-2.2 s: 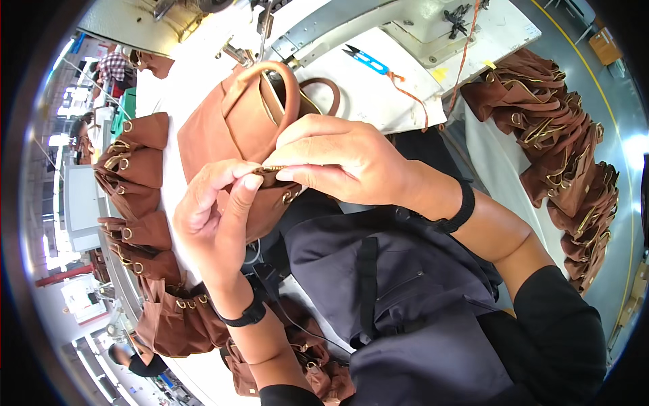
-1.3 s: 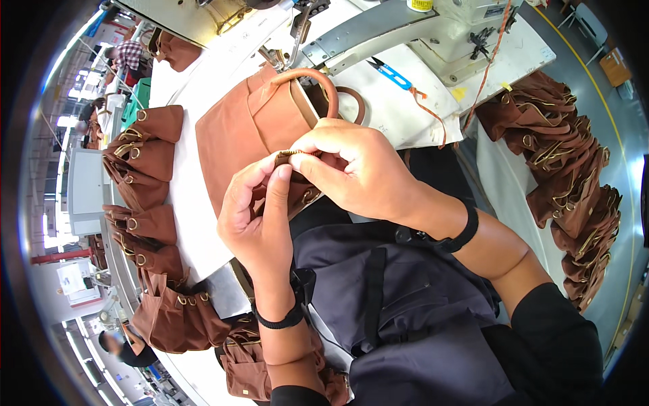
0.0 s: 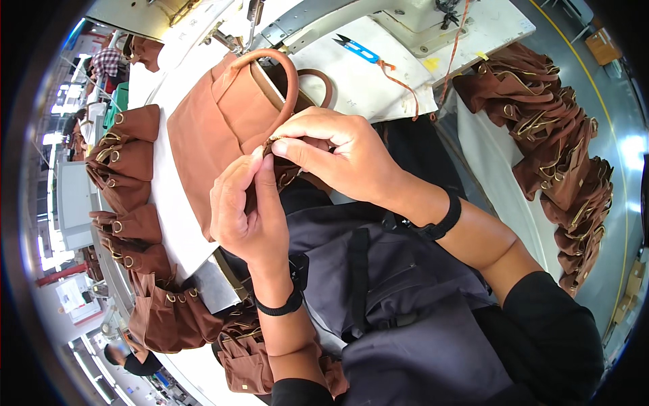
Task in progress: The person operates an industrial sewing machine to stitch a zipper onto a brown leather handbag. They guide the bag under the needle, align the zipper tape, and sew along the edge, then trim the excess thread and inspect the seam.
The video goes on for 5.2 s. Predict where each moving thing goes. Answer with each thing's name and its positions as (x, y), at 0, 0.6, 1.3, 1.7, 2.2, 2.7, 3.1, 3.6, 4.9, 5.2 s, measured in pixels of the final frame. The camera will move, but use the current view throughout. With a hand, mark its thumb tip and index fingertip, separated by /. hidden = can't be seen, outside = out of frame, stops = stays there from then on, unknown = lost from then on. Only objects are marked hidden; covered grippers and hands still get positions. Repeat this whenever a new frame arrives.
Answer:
brown leather handbag: (225, 127) (251, 130) (250, 132) (235, 124) (260, 144) (238, 125) (237, 124) (228, 121) (190, 111) (183, 103)
left hand: (265, 161)/(259, 157) (312, 169)/(314, 160) (312, 176)/(312, 170) (298, 157)/(301, 126) (176, 192)/(158, 180) (338, 192)/(279, 130) (334, 186)/(280, 127) (321, 167)/(271, 111) (276, 111)/(254, 80) (264, 95)/(240, 77)
right hand: (284, 151)/(277, 141) (322, 147)/(321, 165) (316, 154)/(322, 177) (313, 163)/(330, 183) (311, 165)/(329, 185) (323, 168)/(339, 188) (322, 167)/(339, 191) (309, 146)/(328, 170) (264, 88)/(277, 109) (258, 71)/(260, 90)

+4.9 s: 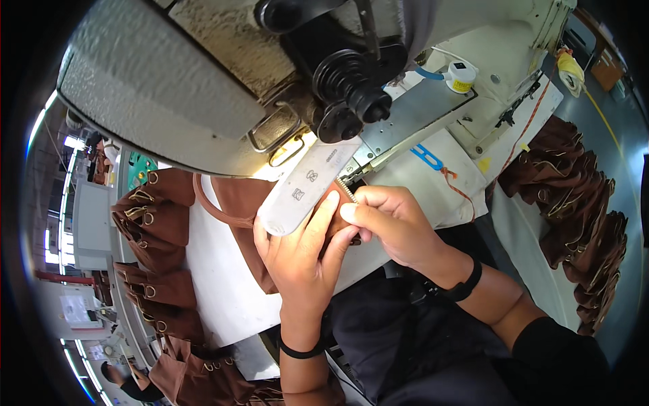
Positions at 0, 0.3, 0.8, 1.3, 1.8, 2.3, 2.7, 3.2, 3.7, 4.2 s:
brown leather handbag: (259, 218) (246, 202) (262, 194) (249, 216) (243, 215) (243, 210) (242, 214) (245, 221) stops
left hand: (354, 229)/(333, 196) (339, 209)/(314, 186) (338, 208)/(323, 184) (324, 205)/(328, 191) (321, 201)/(322, 190) (319, 199)/(321, 188) (315, 195)/(317, 183) (316, 187)/(318, 178) stops
right hand: (346, 207)/(357, 230) (337, 185)/(337, 205) (343, 174)/(337, 193) (342, 186)/(338, 199) (338, 186)/(336, 201) (340, 180)/(333, 195) (339, 180)/(330, 193) (329, 175)/(326, 190) (332, 151)/(336, 166) (336, 154)/(339, 169)

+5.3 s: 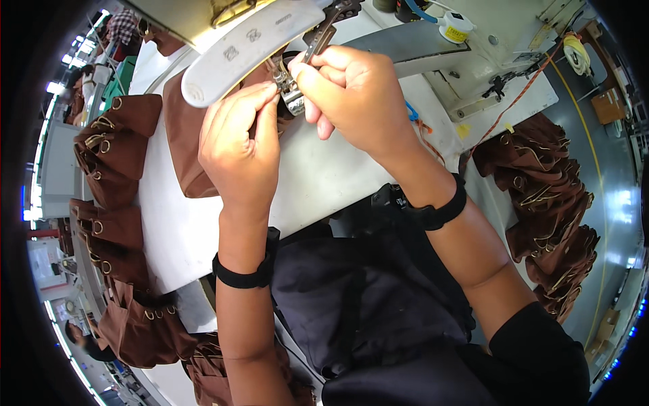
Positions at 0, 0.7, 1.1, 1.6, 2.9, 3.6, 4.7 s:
brown leather handbag: (193, 142) (231, 149) (246, 201) (296, 209) (301, 215) (309, 210) (311, 213)
left hand: (270, 99)/(271, 91) (251, 89)/(250, 75) (254, 98)/(252, 86) (275, 100)/(281, 90) (263, 108)/(269, 86) (269, 92)/(278, 95) (254, 106)/(262, 84)
right hand: (292, 68)/(293, 83) (263, 152)/(267, 127) (288, 123)/(305, 157) (313, 120)/(315, 128) unknown

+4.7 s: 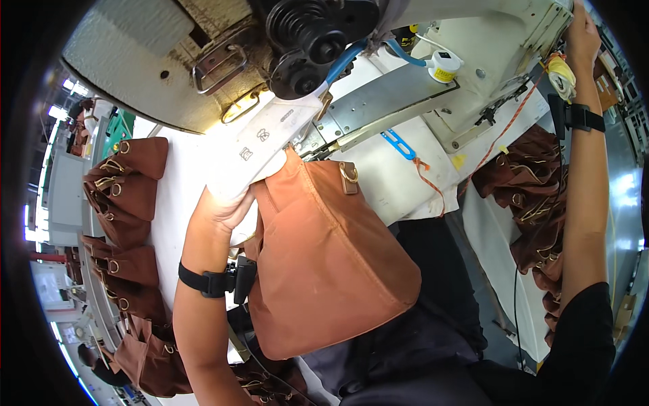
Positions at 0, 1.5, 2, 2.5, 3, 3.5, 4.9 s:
left hand: (262, 157)/(268, 133) (247, 172)/(249, 154) (261, 157)/(259, 161) (263, 155)/(264, 163) (266, 159)/(275, 169) (284, 181)/(280, 167) (306, 172)/(302, 127)

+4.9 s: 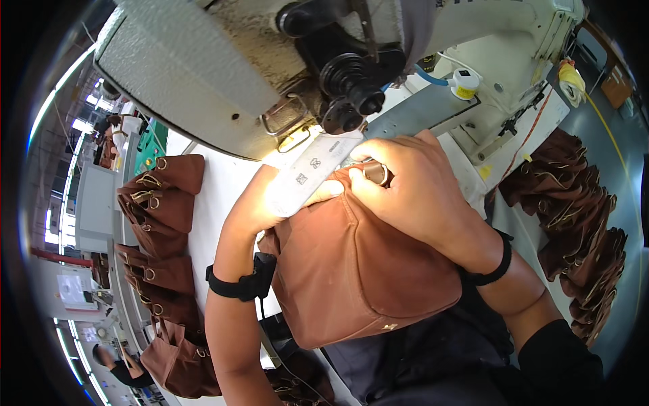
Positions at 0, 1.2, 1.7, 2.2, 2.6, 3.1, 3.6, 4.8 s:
brown leather handbag: (355, 264) (365, 254) (360, 250) (363, 252) (363, 246) (365, 248) (325, 231) (288, 226)
left hand: (344, 190)/(337, 148) (341, 187)/(331, 150) (343, 183)/(333, 140) (331, 183)/(309, 181) (327, 180)/(299, 184) (323, 173)/(301, 169) (328, 274)/(308, 192) (352, 233)/(326, 188)
right hand: (357, 176)/(364, 159) (357, 157)/(361, 147) (352, 155)/(359, 147) (350, 158)/(359, 154) (348, 151)/(357, 148) (349, 150)/(361, 143) (353, 195)/(346, 204) (348, 201)/(326, 197)

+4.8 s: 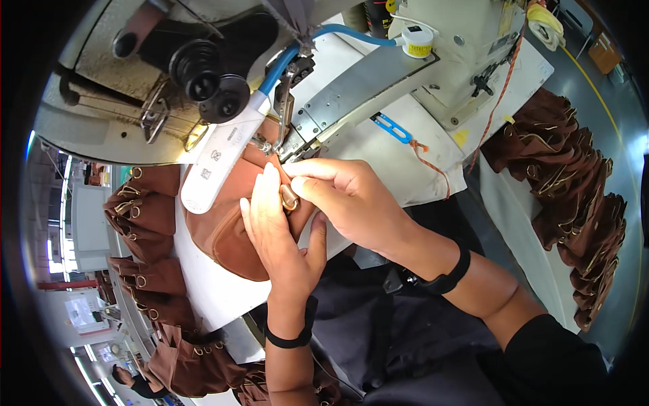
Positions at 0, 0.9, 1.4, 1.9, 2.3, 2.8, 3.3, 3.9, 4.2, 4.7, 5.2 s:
brown leather handbag: (243, 218) (236, 217) (229, 217) (228, 214) (224, 219) (224, 215) (221, 212) (216, 210) (222, 205) (238, 199) (230, 196)
left hand: (316, 216)/(276, 174) (307, 196)/(271, 165) (296, 187)/(276, 173) (280, 190)/(271, 173) (281, 185)/(270, 172) (283, 176)/(276, 176) (274, 180)/(270, 177) (260, 161)/(264, 158) (258, 162)/(256, 156) (297, 207)/(282, 179) (291, 201)/(278, 173)
right hand: (298, 184)/(279, 183) (307, 178)/(305, 193) (311, 191)/(302, 175) (298, 194)/(288, 169) (302, 179)/(286, 169) (303, 170)/(299, 172) (301, 182)/(304, 186) (288, 171)/(305, 184) (311, 187)/(308, 180) (302, 185)/(288, 188) (300, 172)/(289, 178)

